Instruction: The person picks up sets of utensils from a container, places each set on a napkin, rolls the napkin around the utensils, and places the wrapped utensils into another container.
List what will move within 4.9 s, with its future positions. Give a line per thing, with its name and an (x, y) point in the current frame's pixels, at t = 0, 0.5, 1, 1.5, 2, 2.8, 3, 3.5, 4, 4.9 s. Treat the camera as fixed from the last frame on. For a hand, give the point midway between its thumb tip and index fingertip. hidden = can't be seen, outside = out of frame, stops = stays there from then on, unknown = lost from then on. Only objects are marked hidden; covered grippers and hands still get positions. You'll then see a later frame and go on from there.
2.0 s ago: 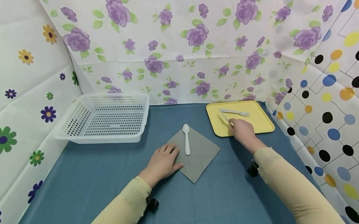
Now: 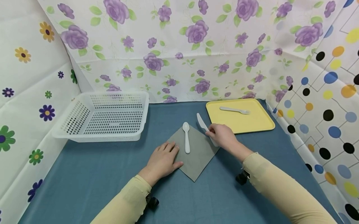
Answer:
white plastic knife: (206, 129) (202, 132) (197, 134) (195, 137) (193, 138) stops
right hand: (205, 133) (199, 131) (194, 132) (192, 133) (190, 134) (190, 143) stops

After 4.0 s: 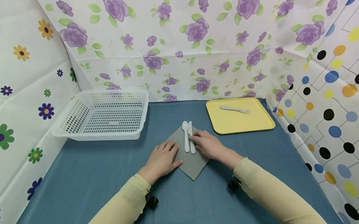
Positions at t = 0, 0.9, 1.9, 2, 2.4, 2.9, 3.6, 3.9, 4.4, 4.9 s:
right hand: (190, 141) (191, 141) (195, 134) (196, 133) (199, 130) (204, 125) (208, 120) (210, 118) (211, 115) (212, 112)

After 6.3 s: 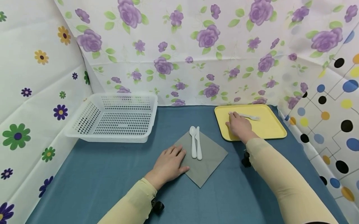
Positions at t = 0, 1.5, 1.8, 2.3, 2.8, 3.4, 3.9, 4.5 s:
white plastic fork: (246, 116) (246, 117) (246, 117) (246, 118) (244, 118) (241, 118) (240, 118) (240, 120)
right hand: (225, 118) (225, 120) (225, 121) (225, 122) (227, 122) (227, 124) (227, 126) (228, 129)

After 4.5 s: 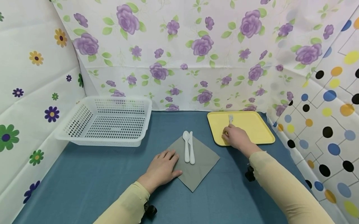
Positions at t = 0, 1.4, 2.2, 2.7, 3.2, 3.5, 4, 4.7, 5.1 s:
white plastic fork: (231, 126) (231, 126) (229, 128) (228, 129) (227, 129) (224, 129) (219, 131) (211, 133) (207, 136)
right hand: (220, 135) (230, 129) (229, 131) (228, 132) (225, 132) (223, 133) (218, 135) (211, 140) (207, 143)

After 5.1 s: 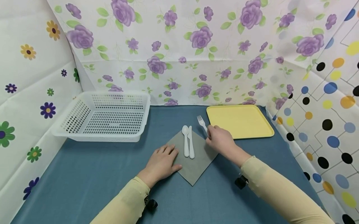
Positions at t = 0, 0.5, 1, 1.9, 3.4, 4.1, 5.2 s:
white plastic fork: (206, 130) (202, 134) (200, 137) (199, 140) (197, 141) stops
right hand: (207, 137) (202, 140) (201, 144) (199, 145) (192, 153) (191, 152) (196, 155)

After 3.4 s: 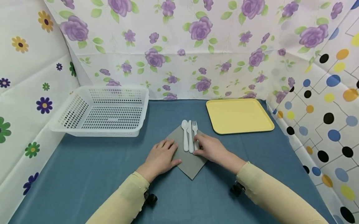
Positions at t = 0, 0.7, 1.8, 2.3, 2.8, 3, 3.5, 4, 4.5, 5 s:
left hand: (177, 151) (177, 151) (178, 152) (181, 160) (182, 164) (182, 165) (181, 165) (181, 165) (181, 165) (182, 162)
right hand: (191, 147) (191, 146) (196, 150) (197, 157) (197, 163) (197, 163) (198, 164) (197, 165) (196, 162) (197, 159)

